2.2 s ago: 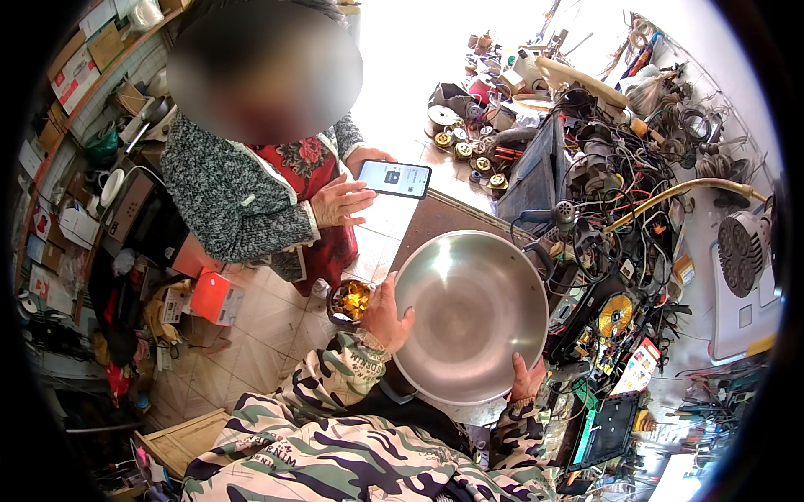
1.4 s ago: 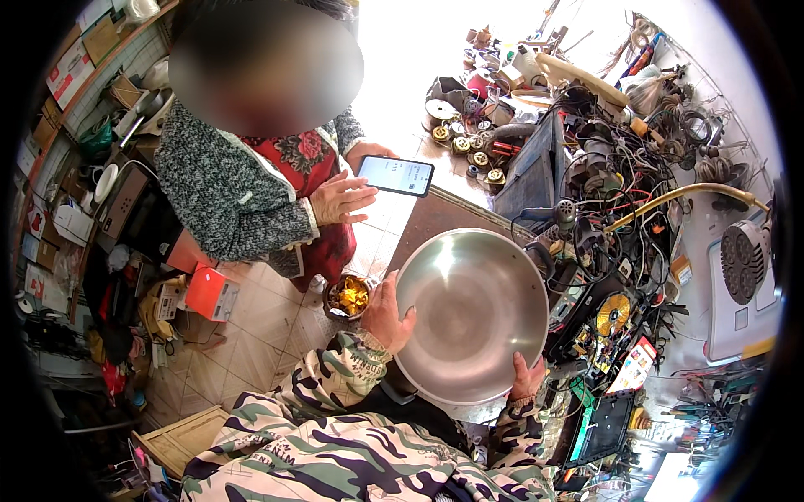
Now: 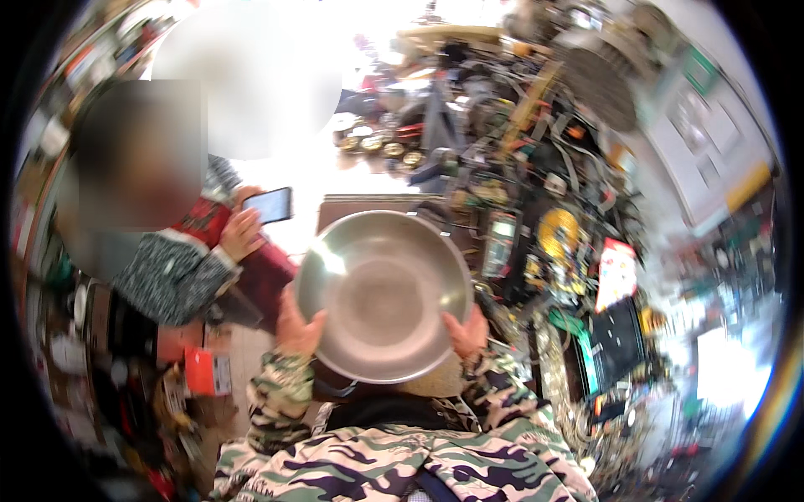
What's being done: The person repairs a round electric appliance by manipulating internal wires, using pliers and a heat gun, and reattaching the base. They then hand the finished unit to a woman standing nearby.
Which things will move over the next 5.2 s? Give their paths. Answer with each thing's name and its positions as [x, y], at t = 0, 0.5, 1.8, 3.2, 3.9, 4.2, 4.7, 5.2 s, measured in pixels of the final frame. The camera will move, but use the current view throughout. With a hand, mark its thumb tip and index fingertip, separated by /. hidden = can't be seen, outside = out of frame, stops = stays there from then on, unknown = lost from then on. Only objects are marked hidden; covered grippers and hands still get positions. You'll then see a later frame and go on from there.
round steel electric pan: [383, 296] [333, 285] [307, 277] [343, 301] [340, 296] [333, 293] [328, 290] [324, 293]
dark olive heat gun: [505, 325] [505, 325] [549, 337] [602, 279] [608, 281] stops
beige power cord: hidden hidden [525, 368] [525, 368] [519, 362] [513, 363] [584, 333] [632, 331]
left hand: [320, 314]/[293, 282] [306, 339]/[290, 321] [286, 332]/[276, 315] [310, 347]/[298, 334] [307, 342]/[296, 332] [302, 341]/[292, 332] [295, 341]/[287, 332] [294, 342]/[287, 333]
right hand: [445, 315]/[457, 301] [488, 370]/[488, 365] [551, 334]/[561, 328] [602, 293]/[593, 299] [485, 378]/[498, 373] [460, 396]/[472, 398] [581, 339]/[580, 341] [666, 329]/[660, 331]

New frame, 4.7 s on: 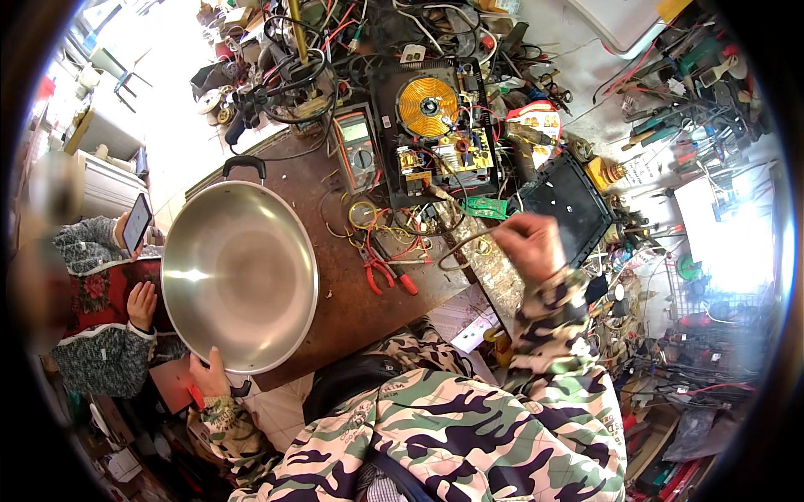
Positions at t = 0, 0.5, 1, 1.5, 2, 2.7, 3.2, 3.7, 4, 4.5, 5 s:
round steel electric pan: [239, 276] [237, 280] [234, 282] [261, 266] [261, 260] [264, 260] [275, 247] [271, 238] [239, 219] stops
beige power cord: [471, 240] [580, 195] [573, 207] [573, 207] [573, 207] hidden hidden hidden hidden hidden hidden
left hand: [210, 350]/[205, 345] [211, 351]/[206, 345] [213, 354]/[205, 347] [224, 345]/[213, 342] [216, 347]/[204, 347] [211, 366]/[216, 352] [209, 360]/[218, 338] [262, 356]/[266, 348] [257, 357]/[260, 351] [108, 405]/[96, 397] [256, 390]/[250, 381]
right hand: [495, 233]/[497, 235] [627, 181]/[619, 184] [479, 190]/[490, 179] [582, 161]/[586, 153] [365, 250]/[362, 244] [317, 264]/[323, 251] [337, 256]/[343, 251] [331, 253]/[336, 258] [340, 256]/[351, 259] [336, 301]/[340, 299] [310, 321]/[317, 317]

